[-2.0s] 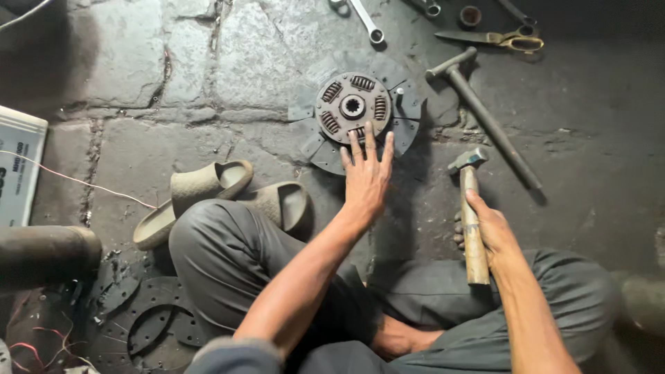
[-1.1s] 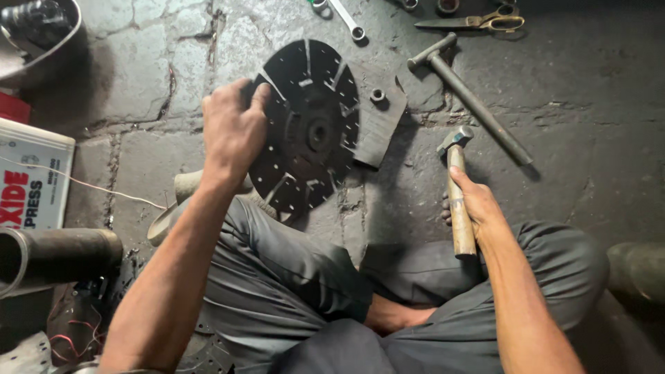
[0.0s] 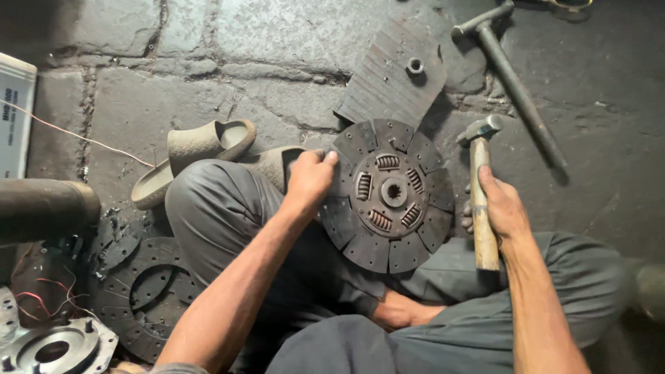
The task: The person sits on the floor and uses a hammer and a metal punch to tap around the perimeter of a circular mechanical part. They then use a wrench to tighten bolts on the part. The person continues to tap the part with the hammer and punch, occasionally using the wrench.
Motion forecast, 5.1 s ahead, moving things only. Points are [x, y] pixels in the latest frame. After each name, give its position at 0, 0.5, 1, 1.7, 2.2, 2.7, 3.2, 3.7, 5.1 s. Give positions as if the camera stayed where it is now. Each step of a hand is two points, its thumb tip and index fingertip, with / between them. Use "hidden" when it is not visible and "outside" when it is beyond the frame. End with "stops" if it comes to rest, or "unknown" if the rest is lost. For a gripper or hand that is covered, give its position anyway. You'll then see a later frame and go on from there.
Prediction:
round clutch disc with springs: [389, 194] [379, 186] [382, 185] [383, 180] [391, 163] [406, 205] [432, 214] [372, 78] [364, 81]
wooden-handled hammer: [482, 191] [443, 173] [417, 188] [472, 159] [441, 137] stops
left hand: [335, 150]/[331, 156] [340, 138]/[334, 151] [345, 137]/[338, 151] [350, 134]/[341, 152] [406, 261]/[392, 214] [422, 237]/[398, 209] [359, 180]/[337, 180] [301, 56]/[290, 61] [300, 66]/[285, 66]
right hand: [485, 168]/[468, 192] [450, 160]/[427, 179] [447, 145]/[430, 175] [460, 152]/[481, 158] [505, 139]/[461, 157] [482, 206]/[479, 201] [514, 226]/[520, 212] [440, 90]/[442, 82] [380, 149]/[386, 154]

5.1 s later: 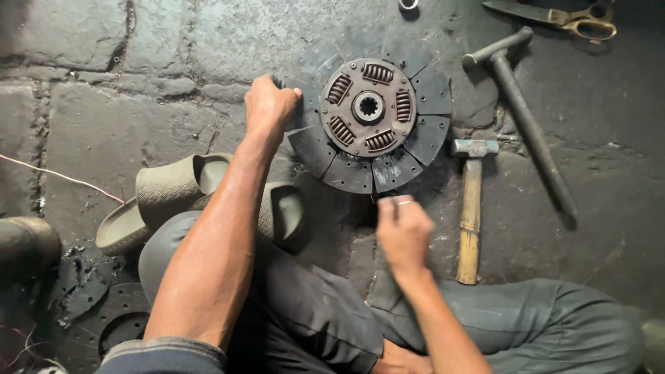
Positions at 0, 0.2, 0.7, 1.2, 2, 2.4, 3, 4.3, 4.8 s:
round clutch disc with springs: [368, 110] [370, 110] [372, 110] [373, 111] [374, 113] [374, 111] [376, 115] [379, 114] [382, 119]
wooden-handled hammer: [472, 208] [472, 208] [472, 208] [472, 208] [472, 208] [467, 208] [438, 178] [569, 185] [508, 216]
small metal punch: hidden [376, 199] [454, 189] [424, 84] [408, 112] stops
left hand: [295, 92]/[278, 90] [298, 92]/[278, 89] [291, 96]/[283, 93] [292, 96]/[285, 92] [312, 95]/[289, 96] [315, 95]/[292, 92] [311, 94]/[296, 90] [314, 95]/[300, 90] [322, 98]/[303, 94]
right hand: [387, 196]/[392, 200] [370, 206]/[375, 192] [457, 198]/[458, 185] [433, 95]/[433, 83] [480, 166]/[518, 167] [464, 179]/[479, 184] [465, 141]/[456, 150] [526, 141]/[509, 154] [536, 180]/[514, 199]

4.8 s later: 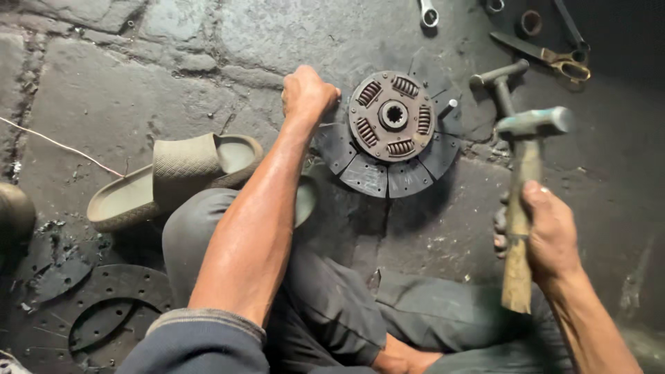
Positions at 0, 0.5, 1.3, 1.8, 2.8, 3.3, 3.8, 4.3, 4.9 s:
round clutch disc with springs: [391, 118] [392, 119] [394, 120] [393, 121] [380, 123] stops
wooden-handled hammer: [525, 203] [479, 182] [502, 170] [604, 217] [490, 218] [482, 213] stops
small metal punch: [446, 110] [446, 110] [446, 110] [446, 110] [446, 110] [480, 142] [556, 215] [543, 240] [518, 121]
left hand: [337, 91]/[316, 85] [334, 94]/[318, 86] [333, 92]/[320, 85] [337, 96]/[320, 88] [331, 99]/[306, 94] [333, 70]/[316, 65] [473, 203]/[473, 174] [463, 222]/[451, 222] [449, 172]/[432, 168]
right hand: [532, 181]/[509, 199] [479, 156]/[472, 170] [507, 151]/[489, 172] [654, 144]/[591, 159] [493, 200]/[519, 194] [467, 147]/[477, 131] [478, 196]/[476, 183] [470, 221]/[463, 210] outside

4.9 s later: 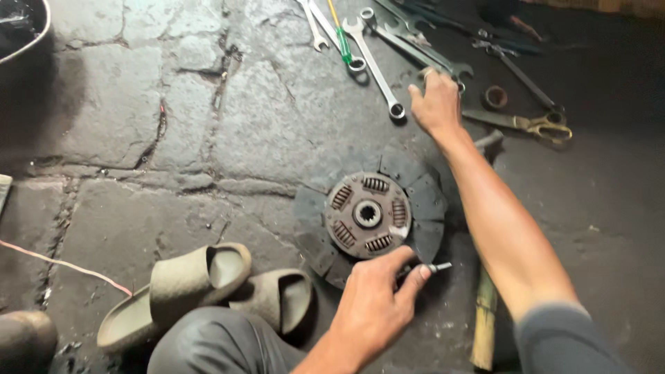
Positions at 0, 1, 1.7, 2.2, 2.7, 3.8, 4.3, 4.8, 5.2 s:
round clutch disc with springs: [368, 216] [368, 216] [368, 216] [368, 216] [368, 216] [365, 213] [365, 213] [336, 224] [338, 213]
small metal punch: [428, 269] [428, 295] [410, 314] [413, 316] [413, 317] [287, 160] [295, 149] [264, 147] [260, 147]
silver open-ended wrench: [428, 52] [459, 103] [438, 328] [437, 332] [443, 334] [453, 271] stops
left hand: [425, 270]/[411, 264] [423, 298]/[414, 293] [398, 307]/[387, 306] [403, 303]/[389, 304] [404, 307]/[392, 306] [283, 150]/[276, 154] [283, 143]/[292, 152] [253, 150]/[260, 160] [255, 152]/[261, 158]
right hand: [411, 87]/[423, 74] [462, 122]/[464, 111] outside/[457, 368] outside outside [421, 256]/[416, 262] [412, 258]/[418, 258] [384, 277]/[388, 280] [390, 262]/[394, 265]

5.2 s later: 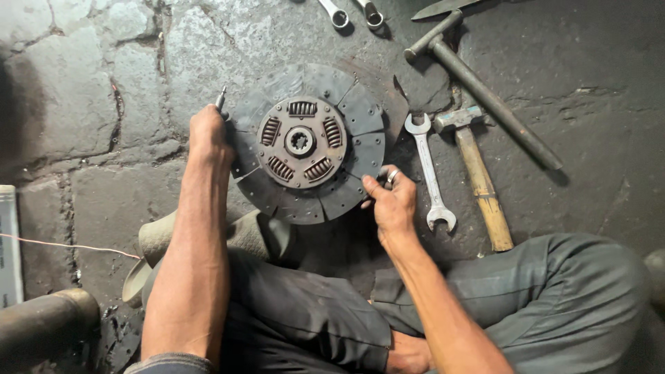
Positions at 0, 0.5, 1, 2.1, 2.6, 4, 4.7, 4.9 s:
wooden-handled hammer: [477, 177] [477, 177] [477, 177] [477, 177] [475, 173] [406, 141] [463, 169] [491, 187]
small metal punch: [220, 100] [237, 104] [354, 103] [382, 82] [385, 93] [383, 91] [375, 89] [360, 79]
left hand: [217, 106]/[224, 110] [232, 109]/[241, 113] [356, 104]/[357, 91] [379, 91]/[388, 78] [385, 103]/[383, 92] [389, 104]/[385, 93] [377, 98]/[374, 84] [369, 90]/[359, 74]
right hand: [365, 177]/[369, 179] [375, 168]/[381, 175] [372, 171]/[383, 179] [377, 174]/[383, 177] [451, 156]/[484, 141] [381, 86]/[400, 120] [460, 121]/[444, 149] [490, 137]/[468, 162]

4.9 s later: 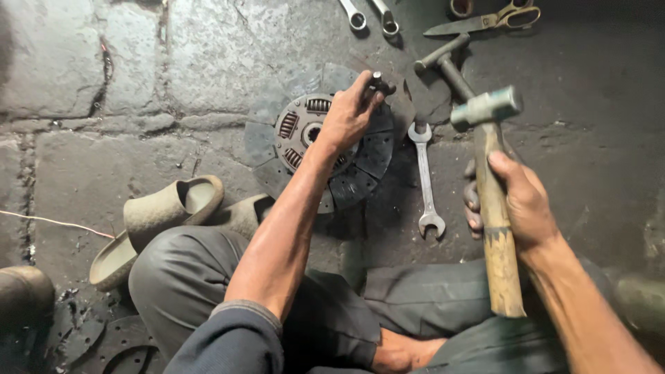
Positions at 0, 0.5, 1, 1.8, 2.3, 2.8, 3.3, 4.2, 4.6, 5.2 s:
wooden-handled hammer: [495, 199] [495, 233] [483, 240] [518, 202] [452, 152] [477, 207] [471, 223] [424, 158] [425, 163] [460, 208]
small metal punch: [374, 84] [382, 89] [391, 95] [397, 96] [401, 97] [391, 100] [387, 98] [391, 99] [388, 98] [384, 95]
left hand: [381, 96]/[374, 79] [381, 100]/[378, 84] [390, 105]/[386, 92] [398, 104]/[395, 88] [394, 114]/[395, 93] [388, 113]/[382, 87] [384, 112]/[388, 88] [387, 109]/[394, 89] [393, 111]/[394, 97] [382, 108]/[381, 92]
right hand: [498, 154]/[472, 175] [492, 191]/[473, 209] [472, 200]/[459, 215] [484, 95]/[474, 123] [457, 123]/[438, 150] [476, 173]/[457, 193] [463, 192]/[451, 209] [415, 110]/[410, 142] [432, 122]/[421, 152] [460, 169]/[444, 197]

